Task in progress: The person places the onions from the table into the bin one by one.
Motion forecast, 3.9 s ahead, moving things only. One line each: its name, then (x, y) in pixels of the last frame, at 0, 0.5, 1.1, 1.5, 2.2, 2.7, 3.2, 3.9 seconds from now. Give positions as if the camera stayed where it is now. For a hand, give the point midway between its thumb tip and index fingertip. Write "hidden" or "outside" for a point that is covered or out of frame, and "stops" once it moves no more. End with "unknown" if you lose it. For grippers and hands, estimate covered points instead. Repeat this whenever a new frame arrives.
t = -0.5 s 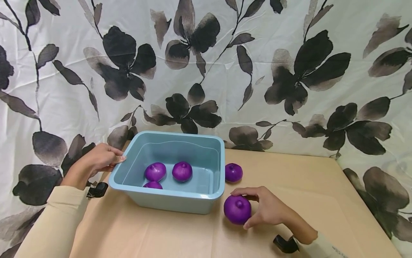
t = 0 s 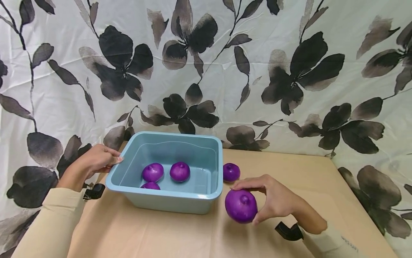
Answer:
purple onion: (241, 206) (234, 192) (210, 173) (183, 159) (160, 169) (158, 176) (162, 180) (175, 186)
right hand: (246, 207) (240, 193) (215, 174) (189, 161) (167, 169) (166, 178) (171, 185) (174, 163)

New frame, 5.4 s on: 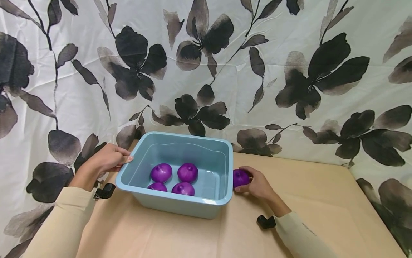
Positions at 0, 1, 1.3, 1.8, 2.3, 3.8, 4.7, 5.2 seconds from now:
purple onion: (240, 178) (245, 181) (249, 178) (253, 171) (249, 165) (213, 161) (204, 188) (206, 186)
right hand: (242, 179) (250, 181) (253, 178) (257, 171) (254, 166) (218, 159) (210, 180) (218, 195)

